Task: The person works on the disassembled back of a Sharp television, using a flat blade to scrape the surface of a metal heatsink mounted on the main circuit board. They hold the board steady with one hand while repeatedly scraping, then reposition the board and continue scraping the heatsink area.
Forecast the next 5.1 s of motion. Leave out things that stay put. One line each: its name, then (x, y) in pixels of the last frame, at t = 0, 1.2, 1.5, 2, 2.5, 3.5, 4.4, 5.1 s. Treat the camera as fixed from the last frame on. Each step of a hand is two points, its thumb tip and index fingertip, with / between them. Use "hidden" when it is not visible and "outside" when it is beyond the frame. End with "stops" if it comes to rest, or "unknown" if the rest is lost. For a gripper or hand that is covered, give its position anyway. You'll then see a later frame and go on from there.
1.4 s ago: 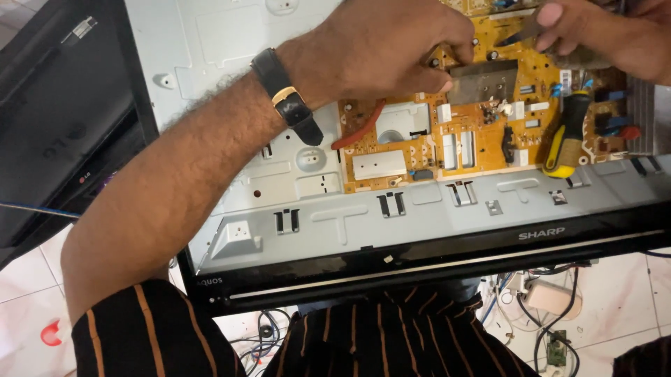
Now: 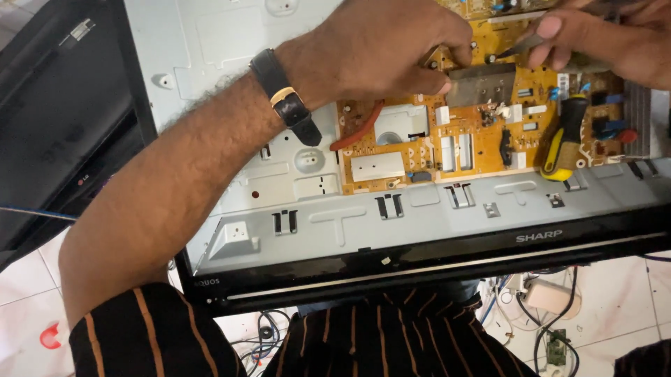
flat metal blade with purple handle: (571, 23) (600, 25) (586, 40) (589, 47) (590, 44) outside (616, 13) (589, 6)
right hand: (543, 30)/(536, 46) (541, 63)/(514, 52) (527, 70)/(509, 68) (510, 79)/(500, 82) (509, 81)/(496, 87) (523, 76)/(518, 86) (519, 90)/(506, 91) (508, 91)/(492, 94)

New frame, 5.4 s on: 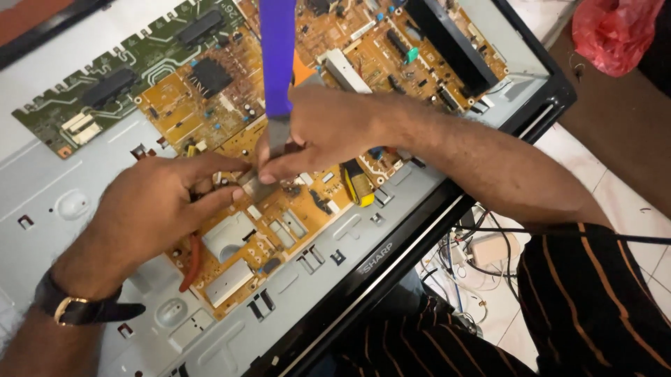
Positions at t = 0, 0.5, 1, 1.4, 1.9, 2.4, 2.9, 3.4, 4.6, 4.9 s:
flat metal blade with purple handle: (278, 103) (281, 93) (282, 97) (304, 84) (298, 86) (316, 128) (306, 109) (309, 107) stops
left hand: (237, 198)/(239, 171) (235, 197)/(239, 171) (242, 195)/(241, 174) (242, 191)/(244, 161) (247, 195)/(249, 169) (238, 198)/(236, 185) (242, 200)/(240, 179) stops
right hand: (273, 176)/(269, 179) (276, 175)/(271, 175) (278, 171)/(276, 171) (286, 145)/(286, 144) (270, 138)/(264, 139) (316, 111)/(313, 121) (282, 149)/(275, 152) (285, 146)/(280, 150) (285, 130)/(285, 135) (284, 136)/(281, 139)

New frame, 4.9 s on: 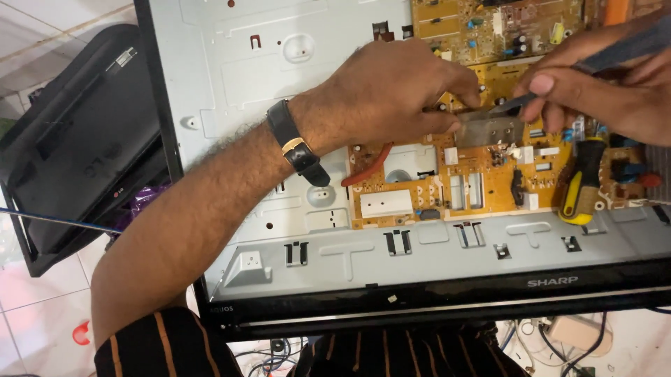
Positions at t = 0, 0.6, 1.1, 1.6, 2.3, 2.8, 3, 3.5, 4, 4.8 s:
flat metal blade with purple handle: (613, 57) (609, 58) (596, 69) (597, 74) (591, 78) (605, 77) (611, 72) (599, 70) (613, 63) (612, 69)
right hand: (537, 84)/(528, 86) (540, 79)/(532, 79) (525, 94)/(517, 95) (525, 95)/(515, 98) (533, 98)/(520, 94) (527, 103)/(520, 113) (526, 100)/(521, 103) (546, 92)/(527, 94) (533, 95)/(528, 105) (538, 93)/(516, 90)

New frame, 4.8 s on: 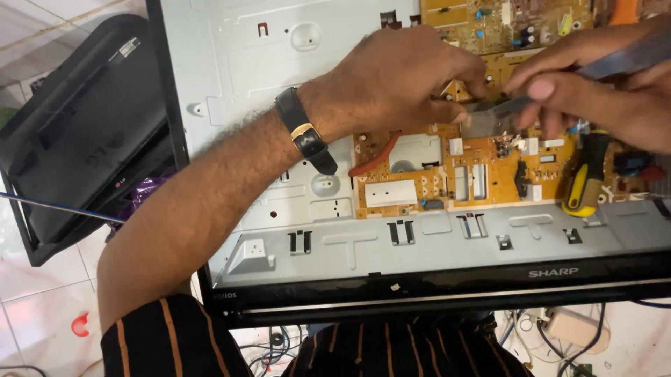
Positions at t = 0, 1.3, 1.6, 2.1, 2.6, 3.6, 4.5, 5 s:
flat metal blade with purple handle: (613, 64) (559, 44) (558, 45) (550, 50) (574, 43) (563, 45) (549, 49) (569, 43)
right hand: (541, 87)/(519, 84) (518, 81)/(510, 73) (514, 85)/(504, 76) (509, 87)/(501, 80) (539, 69)/(518, 68) (525, 76)/(512, 73) (512, 89)/(502, 84) (525, 75)/(514, 69)

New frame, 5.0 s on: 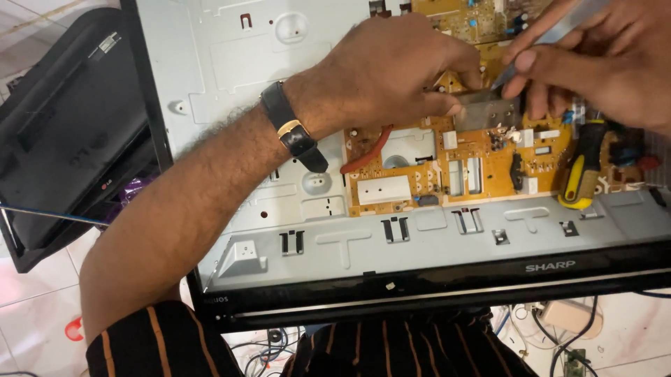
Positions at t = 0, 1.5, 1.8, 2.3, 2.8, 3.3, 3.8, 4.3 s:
flat metal blade with purple handle: (566, 24) (550, 27) (540, 31) (558, 26) (549, 34) (563, 34) (541, 33) (565, 32)
right hand: (521, 60)/(509, 53) (513, 65)/(503, 58) (505, 80)/(493, 73) (519, 66)/(505, 60) (508, 86)/(494, 77) (515, 78)/(499, 75) (503, 84)/(494, 78) (513, 78)/(503, 73)

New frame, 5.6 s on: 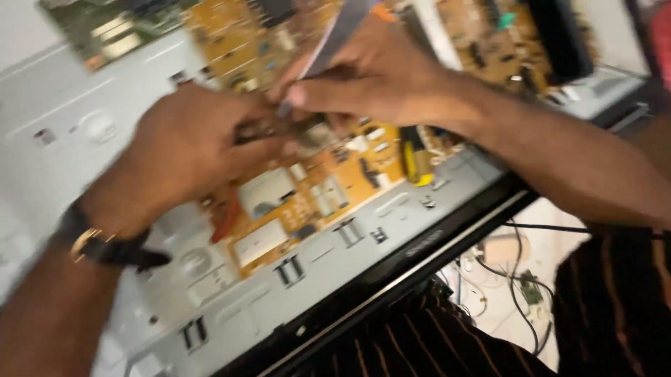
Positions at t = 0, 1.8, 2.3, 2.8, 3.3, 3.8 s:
flat metal blade with purple handle: (341, 31) (352, 59) (365, 36) (361, 39) (343, 53) (357, 39)
left hand: (289, 152)/(260, 142) (269, 130)/(253, 137) (263, 132)/(244, 139) (286, 152)/(266, 135) stops
right hand: (296, 105)/(281, 102) (331, 77)/(323, 82) (370, 31)/(348, 48) (330, 72)/(330, 84) (317, 91)/(312, 99) (326, 84)/(323, 90)

